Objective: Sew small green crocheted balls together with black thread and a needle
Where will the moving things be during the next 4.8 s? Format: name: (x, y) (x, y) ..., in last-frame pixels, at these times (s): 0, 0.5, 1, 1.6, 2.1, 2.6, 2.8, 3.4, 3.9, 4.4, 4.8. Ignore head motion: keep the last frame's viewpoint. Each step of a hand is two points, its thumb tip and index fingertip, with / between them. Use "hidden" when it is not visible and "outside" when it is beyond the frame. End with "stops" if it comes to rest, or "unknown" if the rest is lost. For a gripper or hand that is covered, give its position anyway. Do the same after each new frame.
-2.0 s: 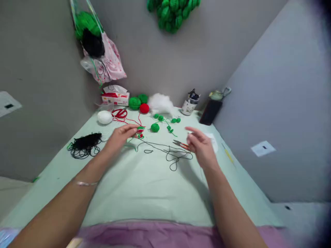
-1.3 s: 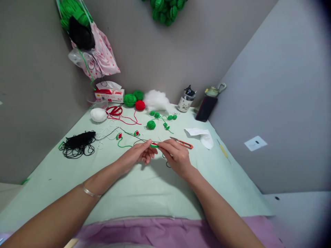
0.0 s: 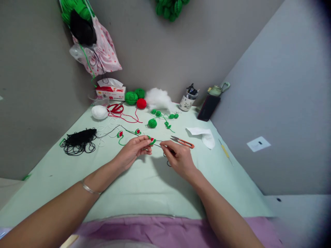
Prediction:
small green, red and white crocheted piece: (153, 141) (153, 142) (153, 142) (154, 144) (154, 145) (155, 145) (155, 145) (155, 145) (156, 148) (160, 156) (156, 153)
needle with black thread: (158, 143) (158, 145) (158, 145) (158, 145) (158, 146) (158, 145) (159, 145) (159, 145) (158, 145) (173, 140) (217, 133)
left hand: (154, 141)/(152, 144) (155, 142)/(151, 147) (155, 143)/(151, 147) (156, 142)/(153, 146) (155, 144)/(155, 148) (156, 144)/(154, 147) (156, 143)/(154, 147) (156, 144)/(154, 146) (157, 147)/(154, 151) (161, 156)/(158, 157) (158, 153)/(154, 154)
right hand: (164, 147)/(159, 148) (164, 148)/(159, 150) (165, 149)/(160, 151) (161, 147)/(158, 149) (160, 148)/(156, 148) (160, 146)/(156, 148) (161, 147)/(156, 147) (159, 145)/(158, 148) (160, 145)/(157, 146) (176, 131)/(176, 135) (226, 119)/(229, 132)

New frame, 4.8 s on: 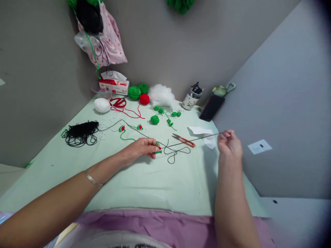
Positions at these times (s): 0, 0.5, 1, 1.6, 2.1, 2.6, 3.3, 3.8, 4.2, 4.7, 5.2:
small green, red and white crocheted piece: (159, 149) (159, 148) (158, 147) (158, 147) (158, 147) (158, 148) (158, 148) (158, 148) (157, 142) (153, 137) (153, 138)
needle with black thread: (220, 133) (164, 146) (168, 141) (184, 132) (188, 130) (190, 129) (191, 129) (190, 129) (162, 143) stops
left hand: (161, 149)/(157, 150) (162, 148)/(158, 150) (161, 147)/(157, 149) (161, 147)/(156, 149) (160, 147)/(156, 149) (161, 147)/(156, 148) (160, 147)/(156, 149) (160, 146)/(156, 148) (158, 140)/(154, 144) (156, 137)/(152, 138) (156, 140)/(152, 139)
right hand: (231, 119)/(232, 132) (162, 148)/(159, 146) (171, 140)/(170, 143) (187, 130)/(186, 132) (191, 129)/(190, 130) (193, 129)/(192, 130) (194, 128)/(193, 129) (194, 129)/(191, 128) (162, 144)/(162, 143) (164, 154)/(161, 150) (166, 143)/(163, 140)

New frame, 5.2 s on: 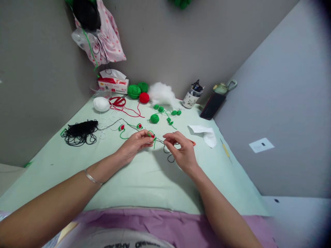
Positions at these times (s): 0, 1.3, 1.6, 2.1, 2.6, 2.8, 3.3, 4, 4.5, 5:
small green, red and white crocheted piece: (153, 136) (156, 139) (158, 141) (161, 146) (161, 144) (161, 143) (161, 145) (160, 145) (157, 142) (157, 141)
needle with black thread: (162, 141) (164, 141) (162, 142) (164, 144) (167, 141) (164, 143) (166, 141) (210, 139) (161, 143) (173, 138)
left hand: (156, 139)/(152, 138) (157, 141)/(155, 139) (159, 142)/(157, 139) (162, 148)/(160, 145) (161, 144)/(161, 140) (161, 143)/(160, 141) (162, 144)/(161, 143) (160, 144)/(159, 144) (158, 140)/(157, 140) (158, 139)/(156, 139)
right hand: (166, 141)/(163, 139) (167, 137)/(163, 140) (163, 139)/(162, 144) (165, 141)/(166, 144) (168, 135)/(167, 137) (164, 144)/(162, 143) (172, 134)/(172, 137) (223, 122)/(224, 130) (164, 142)/(160, 151) (182, 136)/(178, 141)

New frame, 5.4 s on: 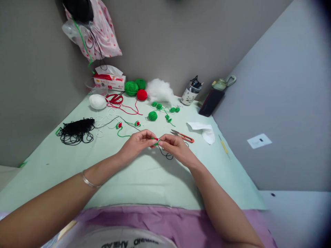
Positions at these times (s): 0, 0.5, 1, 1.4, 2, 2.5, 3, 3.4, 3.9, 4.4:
small green, red and white crocheted piece: (156, 142) (159, 141) (155, 138) (152, 135) (153, 136) (153, 136) (154, 137) (155, 138) stops
left hand: (158, 140)/(156, 140) (150, 130)/(145, 139) (157, 139)/(156, 140) (154, 133)/(152, 135) (155, 134)/(152, 136) (155, 134)/(152, 136) (155, 135)/(152, 138) (156, 136)/(155, 139) (157, 138)/(157, 141) (157, 138)/(155, 138)
right hand: (159, 142)/(159, 148) (163, 139)/(167, 144) (162, 139)/(160, 144) (166, 136)/(167, 139) (165, 139)/(161, 142) (166, 140)/(162, 144) (165, 140)/(162, 144) (163, 141)/(161, 143) (161, 141)/(161, 144) (161, 141)/(159, 137)

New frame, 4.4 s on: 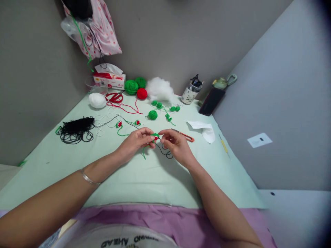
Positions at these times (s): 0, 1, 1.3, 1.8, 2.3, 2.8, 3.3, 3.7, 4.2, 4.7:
small green, red and white crocheted piece: (156, 138) (146, 130) (146, 130) (153, 135) (152, 136) (154, 137) (149, 134) (149, 135) (153, 146) (151, 139)
needle with black thread: (160, 139) (181, 135) (187, 129) (156, 140) (156, 146) (158, 142) (154, 144) (161, 140) (226, 119) (236, 124)
left hand: (157, 137)/(155, 137) (149, 134)/(144, 133) (148, 132)/(143, 132) (155, 136)/(150, 137) (152, 133)/(148, 135) (155, 135)/(150, 138) (151, 132)/(147, 135) (152, 134)/(148, 135) (156, 144)/(151, 144) (154, 137)/(148, 138)
right hand: (161, 140)/(159, 136) (190, 122)/(191, 127) (196, 119)/(195, 120) (153, 141)/(157, 144) (159, 153)/(160, 158) (155, 141)/(156, 143) (154, 154)/(152, 156) (170, 133)/(163, 137) (253, 119)/(249, 118) (255, 117)/(253, 117)

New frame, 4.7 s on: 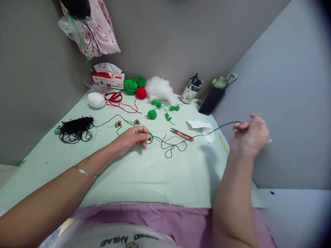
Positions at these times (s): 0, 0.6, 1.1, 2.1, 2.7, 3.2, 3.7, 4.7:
small green, red and white crocheted piece: (150, 138) (151, 135) (153, 136) (157, 137) (155, 137) (154, 138) (127, 116) (153, 134)
needle with black thread: (235, 123) (161, 136) (158, 138) (159, 137) (158, 138) (155, 138) (219, 118) (157, 137)
left hand: (153, 136)/(147, 137) (153, 134)/(151, 134) (154, 135)/(150, 135) (155, 130)/(156, 138) (156, 137)/(153, 136) (156, 138)/(153, 139) (128, 120)/(125, 117) (156, 136)/(150, 136)
right hand: (255, 115)/(252, 116) (163, 135)/(161, 138) (161, 140)/(158, 142) (162, 138)/(159, 139) (158, 137)/(156, 139) (159, 139)/(153, 140) (232, 115)/(232, 118) (162, 138)/(159, 141)

